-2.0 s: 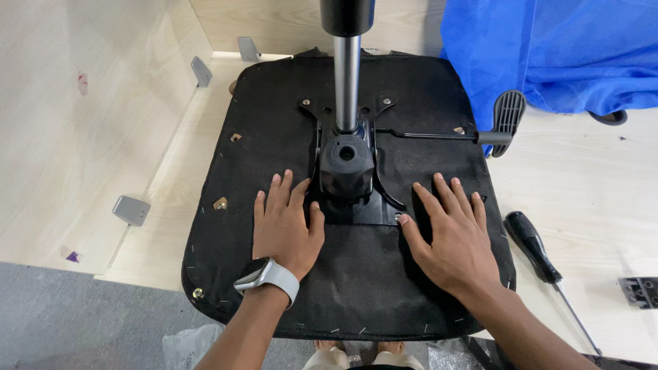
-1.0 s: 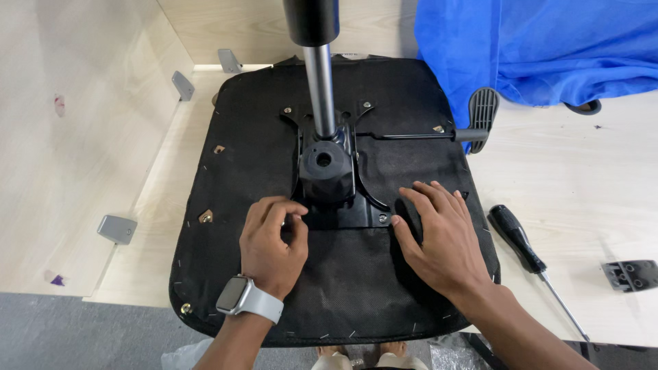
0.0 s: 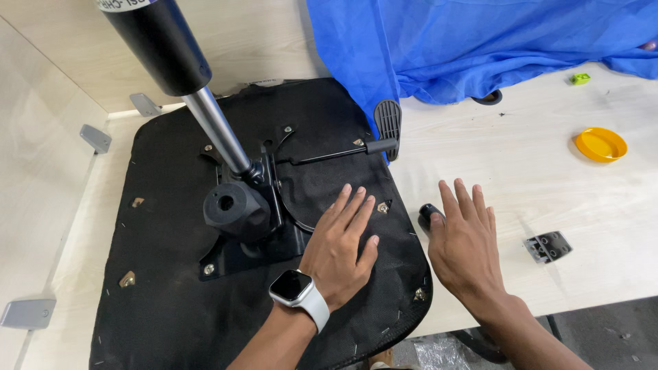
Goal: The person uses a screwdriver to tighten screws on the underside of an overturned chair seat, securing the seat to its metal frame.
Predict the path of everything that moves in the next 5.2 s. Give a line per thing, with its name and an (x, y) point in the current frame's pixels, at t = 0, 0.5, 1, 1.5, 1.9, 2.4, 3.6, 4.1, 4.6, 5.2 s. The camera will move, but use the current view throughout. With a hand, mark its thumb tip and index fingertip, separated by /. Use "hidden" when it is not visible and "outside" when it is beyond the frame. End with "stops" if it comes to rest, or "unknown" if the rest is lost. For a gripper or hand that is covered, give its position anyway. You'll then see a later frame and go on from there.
black-handled screwdriver: (432, 220) (444, 219) (444, 206) (469, 204) (472, 204) (463, 215) (459, 227) (439, 222) (446, 223) (446, 227)
left hand: (373, 239)/(367, 199) (383, 237)/(368, 198) (384, 241)/(377, 210) (402, 280)/(395, 242) (401, 283)/(396, 244) (401, 284)/(396, 245) (423, 297)/(419, 265) (424, 302)/(419, 275) (425, 314)/(419, 272) (426, 314)/(419, 271)
right hand: (437, 216)/(445, 185) (448, 228)/(457, 203) (441, 218)/(445, 186) (478, 195)/(488, 150) (488, 196)/(498, 145) (476, 211)/(487, 157) (461, 216)/(489, 162) (438, 229)/(446, 172) (443, 234)/(447, 179) (462, 229)/(448, 182)

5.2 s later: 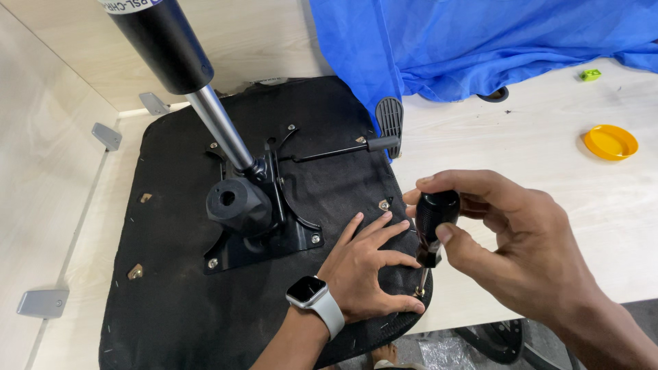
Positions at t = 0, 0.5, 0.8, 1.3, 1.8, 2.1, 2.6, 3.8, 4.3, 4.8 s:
right hand: (448, 234)/(432, 188) (432, 238)/(426, 187) (426, 238)/(428, 189) (416, 237)/(424, 193) (436, 227)/(418, 196) (417, 237)/(421, 203) (431, 232)/(420, 193) (432, 236)/(425, 197) (423, 234)/(423, 189) (430, 239)/(437, 198)

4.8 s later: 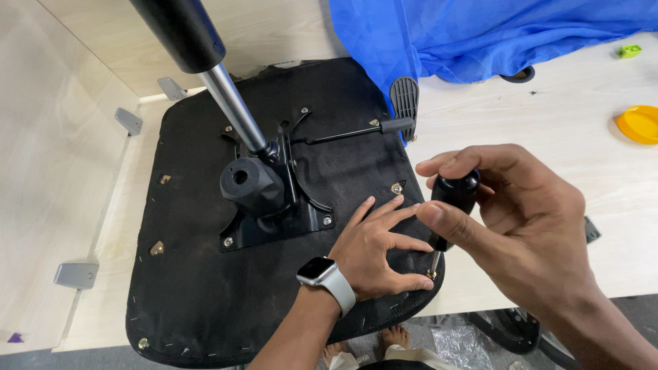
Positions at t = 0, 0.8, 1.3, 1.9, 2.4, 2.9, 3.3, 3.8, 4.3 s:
black-handled screwdriver: (448, 211) (446, 215) (439, 212) (444, 219) (442, 218) (456, 214) (439, 212) (444, 215) (436, 217)
right hand: (437, 213)/(446, 171) (450, 202)/(439, 174) (429, 217)/(426, 174) (419, 228)/(428, 191) (437, 224)/(434, 178) (452, 213)/(444, 191) (433, 221)/(424, 174) (420, 223)/(421, 187) (437, 212)/(426, 183)

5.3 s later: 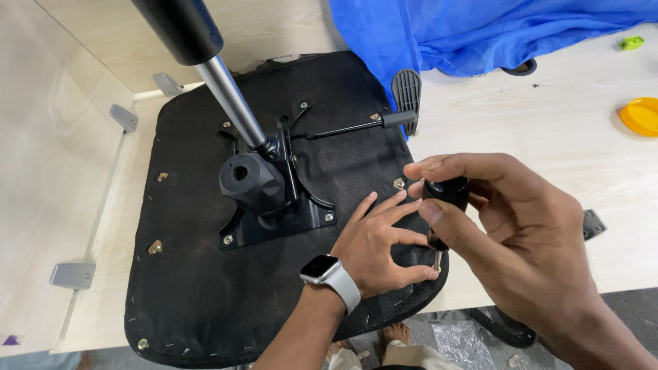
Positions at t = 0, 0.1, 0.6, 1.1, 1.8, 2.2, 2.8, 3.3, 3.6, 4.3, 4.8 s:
right hand: (436, 209)/(431, 174) (434, 209)/(428, 177) (414, 233)/(422, 191) (421, 223)/(419, 174) (457, 205)/(449, 170) (424, 219)/(431, 179) (446, 220)/(434, 186) (428, 226)/(426, 184) (444, 216)/(437, 175) (426, 228)/(424, 189) (446, 215)/(428, 188)

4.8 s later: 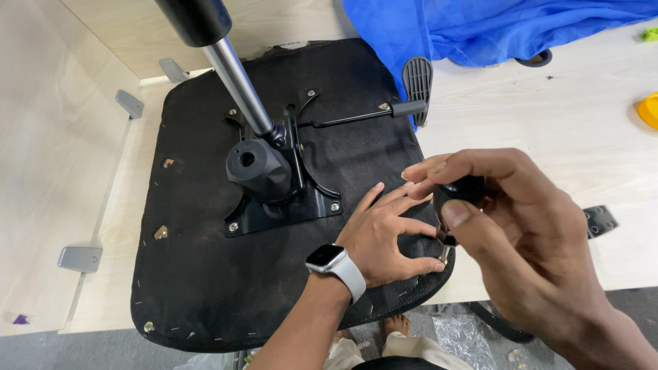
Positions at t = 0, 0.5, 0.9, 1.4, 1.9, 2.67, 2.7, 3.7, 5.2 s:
black-handled screwdriver: (452, 210) (462, 209) (457, 209) (457, 209) (457, 211) (464, 210) (468, 210) (462, 208) (468, 204)
right hand: (458, 205)/(440, 177) (443, 217)/(444, 178) (454, 212)/(451, 174) (472, 213)/(450, 176) (428, 224)/(436, 179) (457, 215)/(457, 186) (453, 213)/(457, 186) (462, 203)/(456, 173) (454, 210)/(456, 163)

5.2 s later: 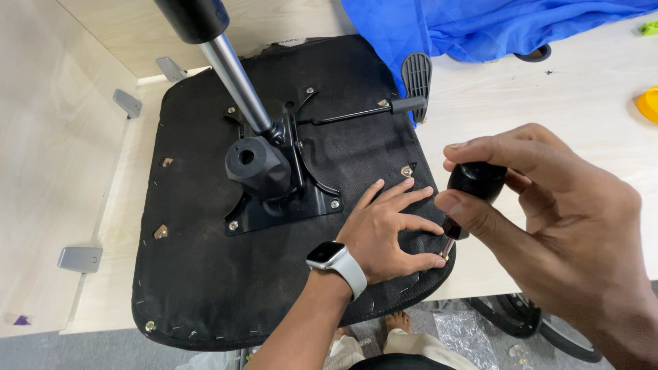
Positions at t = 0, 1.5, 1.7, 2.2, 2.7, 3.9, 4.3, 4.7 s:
black-handled screwdriver: (467, 199) (473, 204) (494, 199) (475, 198) (459, 199) (461, 206) (467, 202) (473, 204)
right hand: (453, 206)/(455, 159) (482, 195)/(483, 161) (474, 188)/(504, 155) (466, 197)/(469, 156) (459, 194)/(454, 152) (456, 216)/(455, 163) (474, 209)/(465, 169) (450, 214)/(463, 183)

